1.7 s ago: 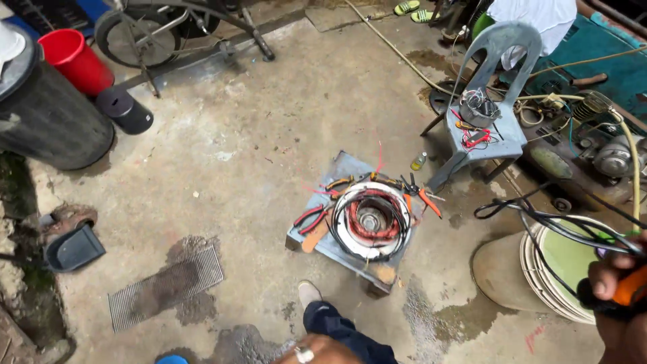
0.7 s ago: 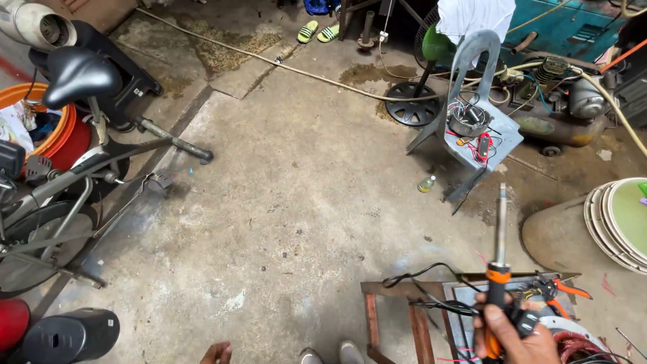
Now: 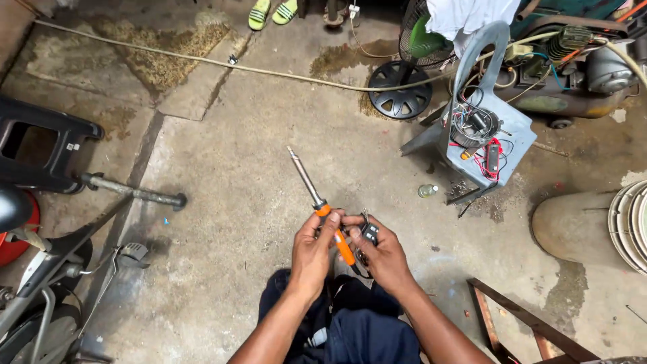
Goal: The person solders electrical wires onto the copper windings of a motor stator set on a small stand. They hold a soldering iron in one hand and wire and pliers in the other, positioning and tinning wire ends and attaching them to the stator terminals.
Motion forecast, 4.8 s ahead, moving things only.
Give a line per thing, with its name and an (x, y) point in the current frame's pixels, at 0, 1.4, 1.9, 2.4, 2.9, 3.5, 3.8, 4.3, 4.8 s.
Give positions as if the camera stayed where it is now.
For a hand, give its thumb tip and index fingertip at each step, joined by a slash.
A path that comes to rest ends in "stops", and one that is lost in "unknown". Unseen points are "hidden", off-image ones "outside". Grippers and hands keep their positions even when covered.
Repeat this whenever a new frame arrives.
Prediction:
orange and black soldering iron: (323, 210) hidden hidden (231, 126) (278, 24) outside outside outside (317, 9)
white extension socket with cord: hidden outside outside outside outside outside (382, 10) outside (311, 79)
small black handheld tool: (368, 237) outside outside outside outside outside outside outside (445, 70)
right hand: (347, 231)/(340, 222) outside outside outside outside outside outside outside (453, 47)/(450, 53)

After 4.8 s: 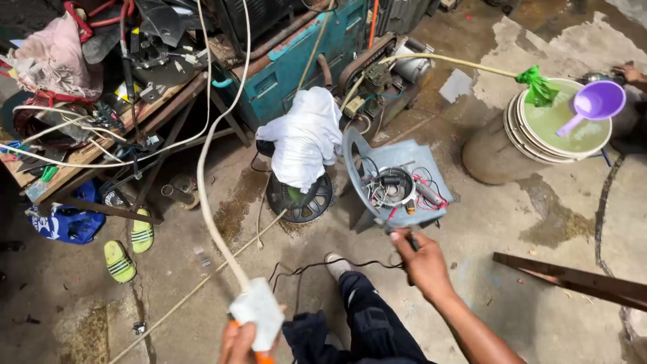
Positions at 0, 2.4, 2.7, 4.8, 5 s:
orange and black soldering iron: (259, 354) hidden hidden outside outside
white extension socket with cord: (258, 311) (382, 196) stops
small black handheld tool: (410, 273) (414, 242) (471, 299) hidden hidden
right hand: (392, 243)/(389, 241) (408, 222)/(404, 223) (477, 268)/(457, 269) unknown

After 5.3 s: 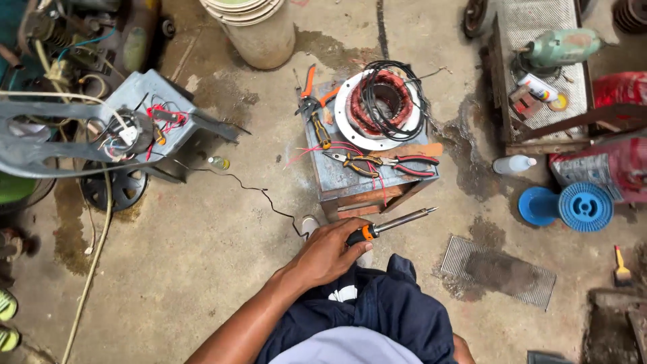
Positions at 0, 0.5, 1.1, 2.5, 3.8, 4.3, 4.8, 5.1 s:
orange and black soldering iron: (370, 232) (391, 199) (393, 193) (389, 200) stops
short bare copper wire: hidden hidden hidden (461, 118) (448, 95) (438, 92) (434, 96) (443, 101)
left hand: (363, 249)/(369, 230) (391, 214)/(387, 202) (404, 204)/(396, 200) (407, 202)/(401, 206) (405, 205)/(397, 207) stops

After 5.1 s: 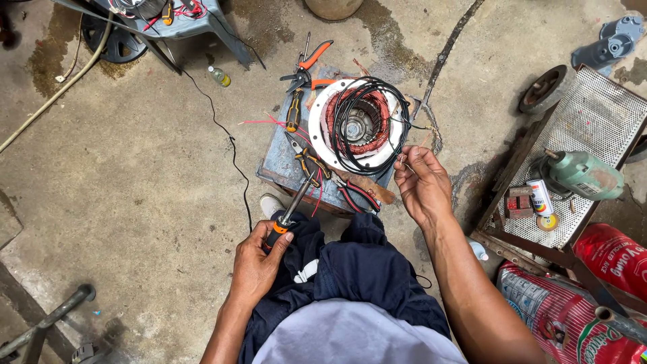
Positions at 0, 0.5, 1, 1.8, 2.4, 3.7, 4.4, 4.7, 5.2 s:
orange and black soldering iron: (281, 224) (289, 224) (290, 223) (251, 232) (259, 221) (332, 213) (324, 212) (324, 221) (320, 235)
yellow and black long-nose pliers: (307, 159) (307, 159) (307, 159) (309, 164) (309, 178) (435, 216) (420, 192) (427, 191) (426, 205)
left hand: (288, 238)/(283, 233) (293, 237)/(288, 230) (297, 236)/(293, 230) (259, 244)/(255, 239) (267, 232)/(263, 228) (338, 225)/(332, 219) (331, 223)/(326, 220) (331, 231)/(326, 228) (325, 246)/(320, 240)
right hand: (416, 150)/(407, 150) (408, 162)/(409, 161) (401, 169)/(399, 171) (288, 197)/(305, 162) (304, 207)/(307, 171) (426, 232)/(431, 239) (415, 206)/(426, 213) (423, 201)/(439, 213) (417, 213)/(435, 225)

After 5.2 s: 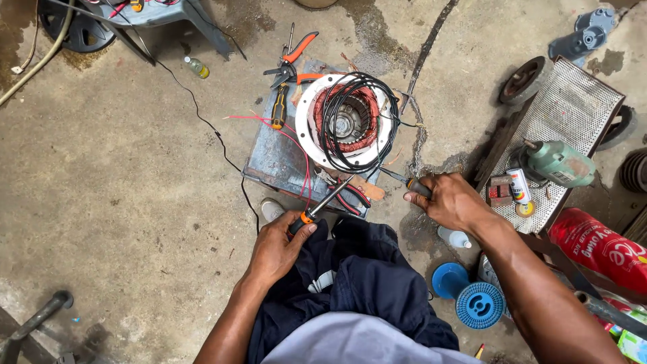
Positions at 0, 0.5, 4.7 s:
orange and black soldering iron: (307, 216) (308, 213) (280, 162)
yellow and black long-nose pliers: (411, 183) (397, 184) (351, 356)
left hand: (313, 227)/(307, 222) (317, 225)/(310, 218) (267, 167)/(278, 155)
right hand: (404, 191)/(421, 202) (394, 194)/(407, 200) outside/(353, 363)

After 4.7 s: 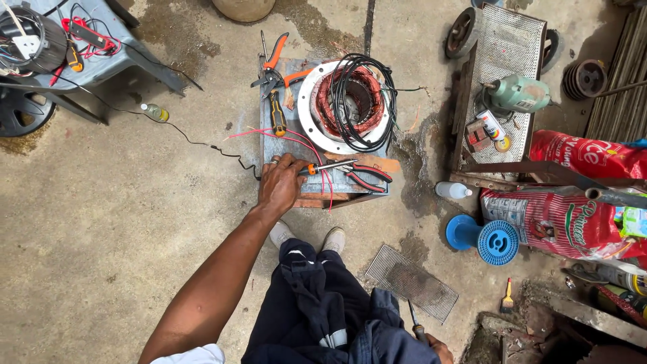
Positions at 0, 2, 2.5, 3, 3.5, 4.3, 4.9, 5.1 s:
yellow and black long-nose pliers: (418, 329) (428, 320) (294, 202) (256, 179) (261, 182) stops
thin red wire: (298, 139) (298, 139) (286, 133) (260, 123) (124, 76) (241, 82) (246, 77) (233, 64)
left hand: (301, 178)/(307, 163) (299, 152)/(300, 148) (283, 138)/(285, 141) (278, 136)/(278, 143) (159, 112)/(161, 113) (266, 103)/(267, 103) (276, 100)/(266, 87) (257, 108)/(251, 99)
right hand: (416, 343)/(421, 335) (419, 328)/(421, 331) (292, 223)/(308, 216) (272, 185)/(275, 183) (275, 185)/(278, 184) (274, 195)/(281, 190) (279, 189)/(280, 190) (278, 188)/(279, 188)

